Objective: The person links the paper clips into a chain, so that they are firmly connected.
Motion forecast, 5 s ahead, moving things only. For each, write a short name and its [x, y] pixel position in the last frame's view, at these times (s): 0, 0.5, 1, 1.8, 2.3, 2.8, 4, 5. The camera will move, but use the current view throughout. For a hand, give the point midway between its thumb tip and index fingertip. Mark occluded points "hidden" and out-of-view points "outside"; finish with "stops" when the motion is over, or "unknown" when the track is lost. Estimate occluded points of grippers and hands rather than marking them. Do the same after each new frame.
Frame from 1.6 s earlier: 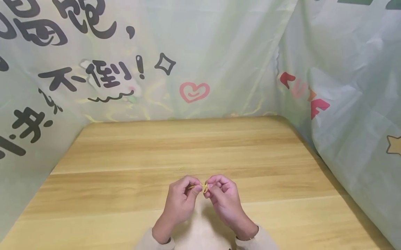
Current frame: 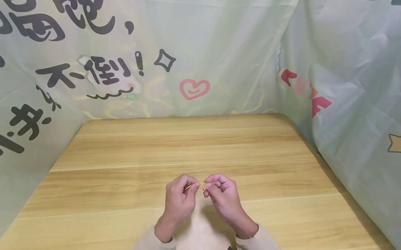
yellow paper clip chain: [194, 185] [194, 184] [194, 180] [181, 173] [170, 169] [171, 170] [178, 170] [189, 177]
yellow paper clip: hidden hidden hidden hidden [184, 208] hidden hidden [208, 174]
left hand: [201, 185] [201, 184] [200, 181] [190, 175] [179, 169] [182, 171] [186, 173] [196, 180]
right hand: [209, 185] [207, 185] [211, 181] [207, 182] [191, 206] [191, 205] [198, 177] [211, 174]

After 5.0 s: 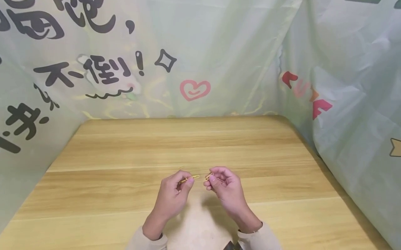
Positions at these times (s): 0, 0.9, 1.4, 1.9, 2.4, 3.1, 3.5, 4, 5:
yellow paper clip chain: [189, 179] [190, 180] [194, 182] [195, 183] [195, 184] [196, 184] [196, 184] [196, 184] [191, 182]
yellow paper clip: [209, 176] [209, 177] [205, 182] [204, 185] [205, 186] [206, 188] [202, 190] [204, 187] hidden
left hand: [197, 182] [198, 183] [201, 185] [202, 186] [201, 187] [203, 188] [203, 188] [202, 188] [200, 183]
right hand: [211, 176] [211, 178] [210, 180] [208, 183] [210, 183] [210, 183] [206, 186] [207, 184] [210, 180]

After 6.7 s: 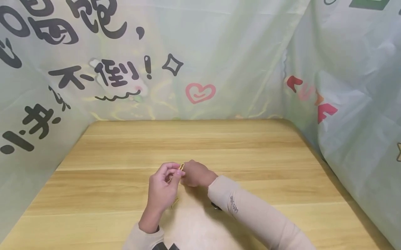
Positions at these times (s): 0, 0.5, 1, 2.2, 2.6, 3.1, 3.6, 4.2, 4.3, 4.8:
yellow paper clip chain: [177, 172] [177, 172] [181, 172] [190, 180] [189, 179] [190, 179] [193, 180] [194, 184] stops
yellow paper clip: hidden hidden [199, 171] [209, 176] [216, 180] [217, 175] [208, 178] [207, 183] stops
left hand: [184, 170] [185, 170] [188, 171] [199, 179] [198, 179] [198, 179] [201, 181] [203, 185] stops
right hand: [187, 180] [187, 182] [199, 175] [213, 177] [211, 180] [213, 178] [214, 178] [211, 182] stops

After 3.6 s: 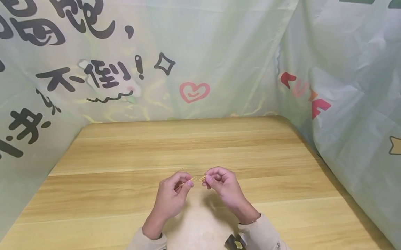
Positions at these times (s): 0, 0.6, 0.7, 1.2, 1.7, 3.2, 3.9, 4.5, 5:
yellow paper clip chain: [187, 181] [189, 184] [188, 184] [188, 185] [188, 184] [178, 178] [170, 172] [170, 173] [174, 176]
yellow paper clip: [203, 178] [202, 183] [201, 184] [200, 185] [198, 188] hidden hidden hidden hidden
left hand: [195, 182] [198, 185] [198, 186] [197, 186] [196, 185] [187, 178] [177, 175] [179, 175] [183, 177]
right hand: [209, 178] [207, 182] [206, 183] [205, 183] [202, 184] [199, 169] [185, 172] [188, 173] [195, 170]

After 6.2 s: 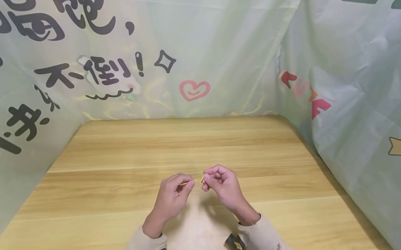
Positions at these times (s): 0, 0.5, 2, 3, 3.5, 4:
yellow paper clip chain: [190, 182] [190, 182] [195, 176] [201, 163] [205, 163] [204, 167]
left hand: [197, 184] [197, 185] [198, 180] [175, 173] [169, 178] [163, 177]
right hand: [207, 178] [205, 181] [214, 170] [244, 152] [249, 151] [256, 150]

